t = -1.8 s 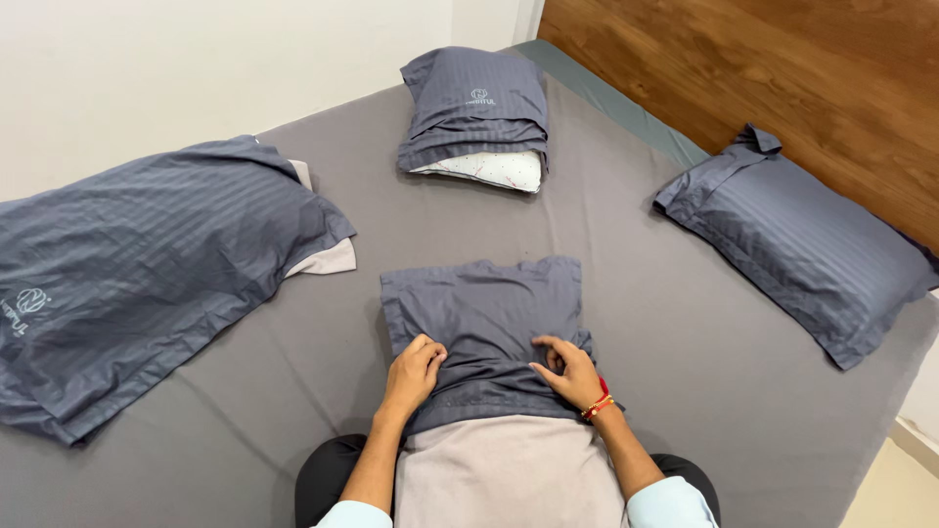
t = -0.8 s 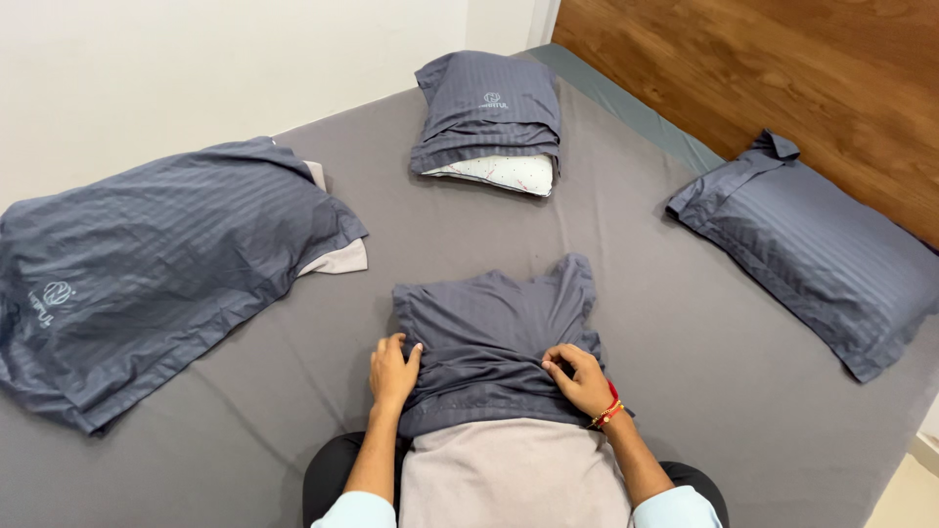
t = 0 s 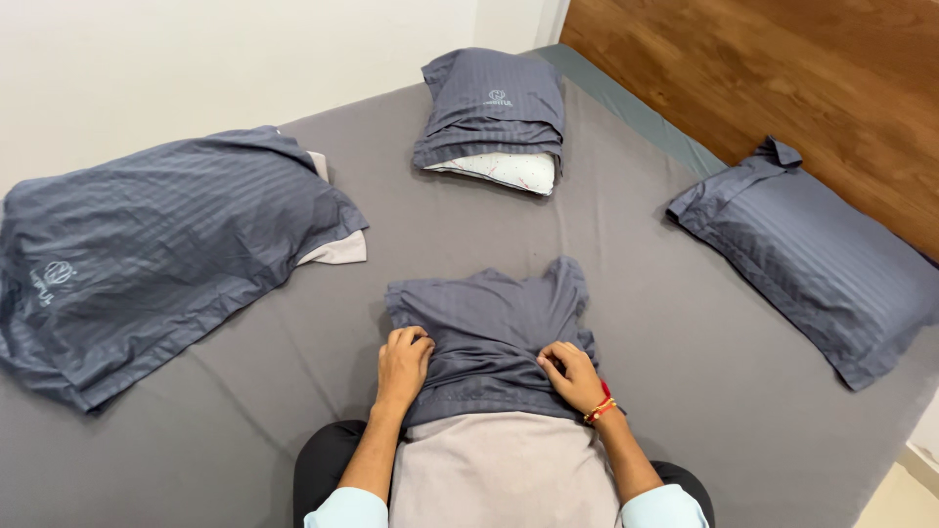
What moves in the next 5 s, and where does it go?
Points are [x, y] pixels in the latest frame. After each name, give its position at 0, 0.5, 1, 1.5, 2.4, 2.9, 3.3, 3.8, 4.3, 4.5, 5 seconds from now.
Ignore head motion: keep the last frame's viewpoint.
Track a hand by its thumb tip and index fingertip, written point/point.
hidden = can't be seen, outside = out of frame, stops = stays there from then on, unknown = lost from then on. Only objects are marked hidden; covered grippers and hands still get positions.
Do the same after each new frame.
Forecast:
left hand: [432, 348]/[431, 344] [439, 355]/[432, 335] [442, 355]/[436, 338] [441, 358]/[438, 357] [417, 353]/[411, 340] [436, 345]/[431, 330] [443, 352]/[436, 349] [441, 353]/[439, 341] [420, 353]/[410, 335] [418, 349]/[413, 344] [424, 357]/[420, 338]

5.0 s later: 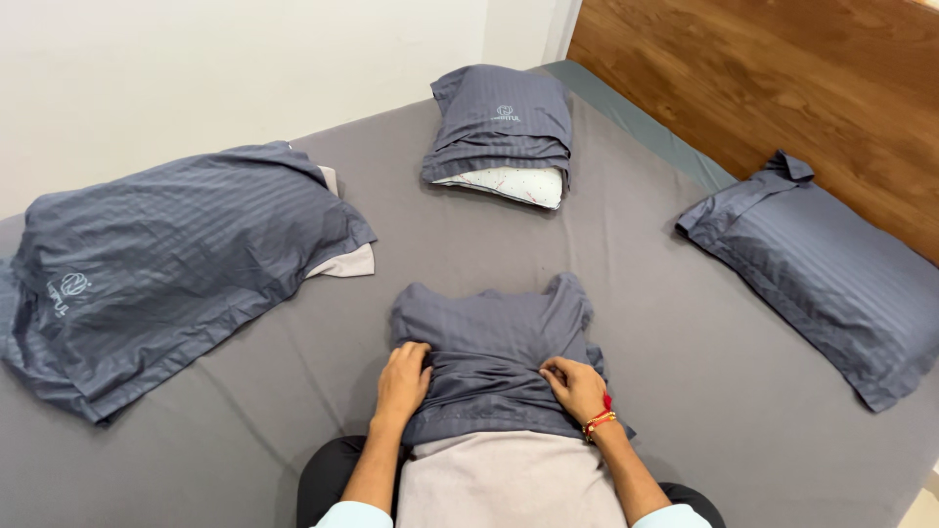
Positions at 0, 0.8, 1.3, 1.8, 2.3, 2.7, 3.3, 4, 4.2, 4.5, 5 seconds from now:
dark grey striped pillowcase: [493, 364] [489, 360] [498, 363] [497, 363] [495, 365] [496, 363] [502, 362] [479, 351] [481, 348] [469, 285] [455, 256]
light beige pillow: [506, 478] [510, 475] [509, 477] [503, 478] [503, 479] [506, 476] [516, 480] [513, 466] [521, 460] [494, 442] [466, 413]
left hand: [431, 368]/[427, 349] [451, 364]/[448, 362] [447, 362]/[442, 360] [446, 365]/[445, 361] [429, 369]/[427, 364] [433, 366]/[426, 370] [463, 352]/[456, 331] [547, 373]/[540, 332] [523, 346]/[528, 323] [447, 321]/[455, 292] [393, 325]/[395, 308]
right hand: [543, 372]/[546, 368] [556, 365]/[562, 359] [596, 400]/[594, 404] [565, 375]/[567, 372] [576, 385]/[579, 387] [584, 389]/[585, 395] [573, 375]/[586, 360] [591, 366]/[572, 337] [576, 356]/[565, 345] [527, 383]/[514, 386] [555, 381]/[541, 363]

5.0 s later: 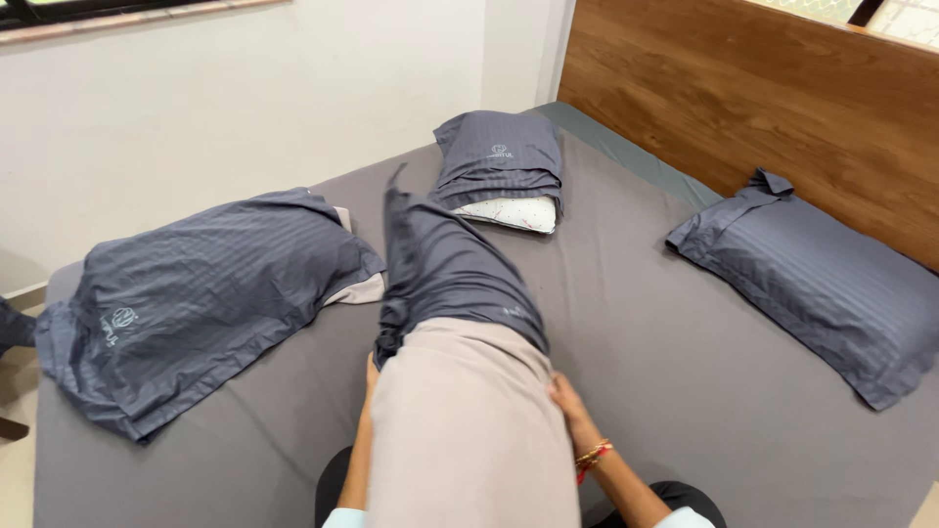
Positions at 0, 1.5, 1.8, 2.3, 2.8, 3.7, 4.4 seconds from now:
dark grey striped pillowcase: [455, 276] [496, 356] [492, 358] [498, 362] [494, 363] [488, 367] [496, 366]
light beige pillow: [469, 425] [513, 490] stops
left hand: [399, 343]/[402, 327] [464, 421]/[452, 422] [455, 391]/[447, 379] [453, 397]/[450, 396] [459, 393]/[449, 376] [457, 394]/[445, 377] [460, 378]/[457, 374]
right hand: [553, 390]/[540, 374] [564, 403]/[568, 388] [571, 413]/[584, 421] [574, 407]/[580, 402] [573, 407]/[577, 413] [552, 396]/[557, 396] [550, 401]/[555, 410]

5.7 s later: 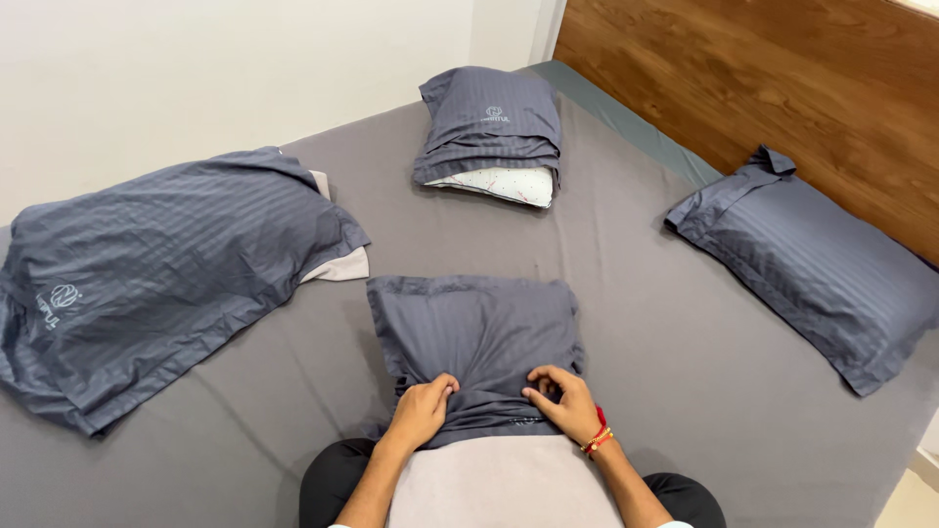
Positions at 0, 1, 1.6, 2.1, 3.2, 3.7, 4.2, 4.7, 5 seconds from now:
left hand: [448, 386]/[452, 386] [406, 390]/[404, 390] [437, 393]/[426, 376] [438, 405]/[434, 403] [481, 412]/[480, 408] [469, 393]/[465, 381] [461, 395]/[456, 389] [449, 397]/[443, 395] [429, 390]/[424, 387]
right hand: [526, 391]/[530, 383] [515, 371]/[515, 370] [516, 375]/[517, 375] [509, 386]/[518, 383] [509, 395]/[514, 382] [507, 396]/[513, 399] [513, 381]/[519, 387] [518, 380]/[526, 385] [529, 392]/[534, 388]

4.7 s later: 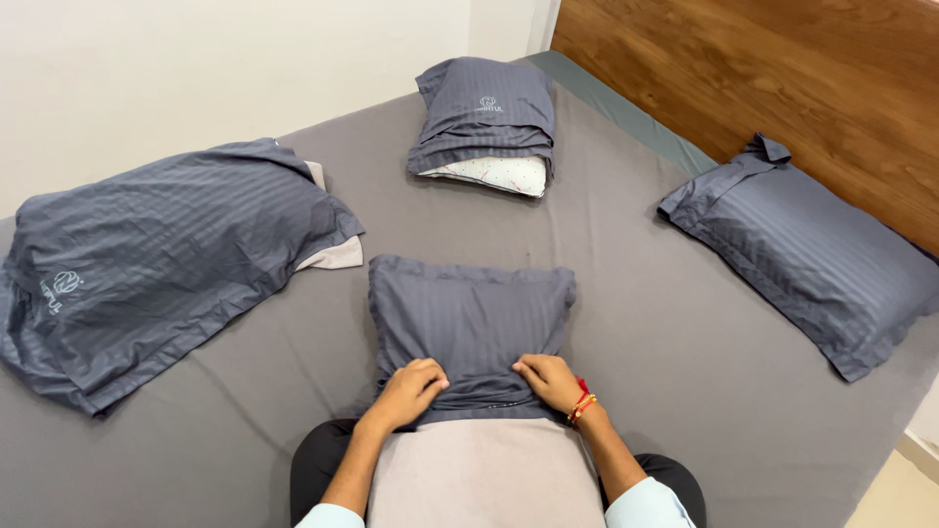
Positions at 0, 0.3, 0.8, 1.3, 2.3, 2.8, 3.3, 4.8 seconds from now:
dark grey striped pillowcase: [469, 343] [473, 347] [479, 346] [484, 332] [486, 296] [483, 297] [489, 304] [475, 317]
light beige pillow: [484, 472] [482, 473] [482, 475] [485, 464] [493, 434] [497, 432] [498, 442] [503, 449]
left hand: [446, 384]/[440, 382] [426, 377]/[421, 374] [423, 378]/[396, 349] [427, 360]/[405, 314] [453, 359]/[460, 346] [460, 374]/[468, 363] [432, 359]/[440, 332] [470, 406]/[480, 395]
right hand: [515, 368]/[523, 374] [525, 380]/[530, 376] [536, 387]/[542, 387] [540, 361]/[558, 334] [518, 368]/[522, 350] [528, 356]/[535, 340] [544, 374]/[552, 356] [579, 359]/[570, 338]

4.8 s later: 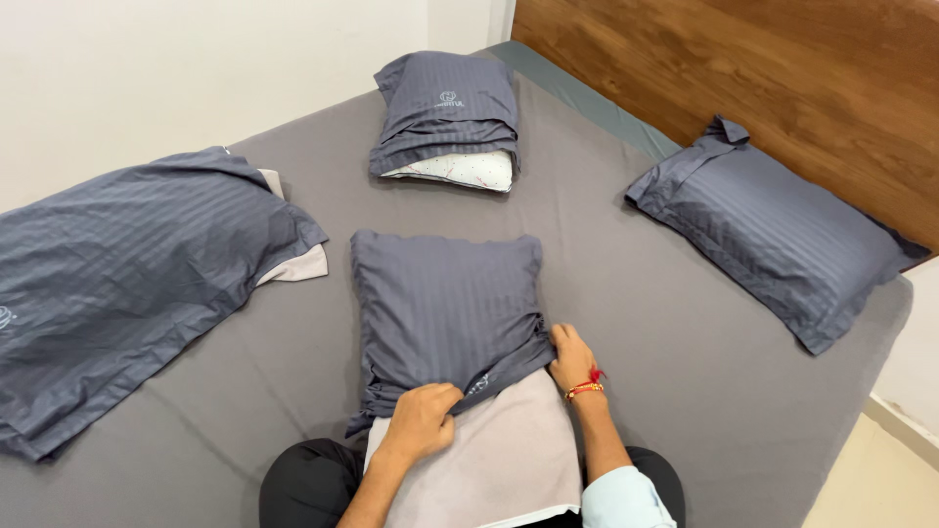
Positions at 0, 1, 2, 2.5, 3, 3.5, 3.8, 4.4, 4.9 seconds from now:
dark grey striped pillowcase: [449, 321] [450, 317] [442, 283] [445, 277] [443, 292] [451, 298] [450, 296] [451, 308] [442, 311]
light beige pillow: [486, 453] [488, 447] [481, 405] [466, 401] [470, 431] [463, 432] [458, 432] [470, 449] [468, 453]
left hand: [448, 414]/[458, 402] [498, 328]/[484, 297] [432, 205]/[434, 211] [450, 310]/[444, 298] [421, 394]/[422, 380] [376, 375]/[372, 357] [380, 384]/[375, 368] [403, 421]/[418, 402] [422, 376]/[418, 372]
right hand: [558, 355]/[548, 334] [551, 370]/[543, 352] [542, 377]/[538, 355] [546, 362]/[529, 333] [513, 360]/[503, 348] [511, 385]/[505, 381] [493, 384]/[487, 361] [502, 386]/[495, 368] [483, 383]/[485, 362]

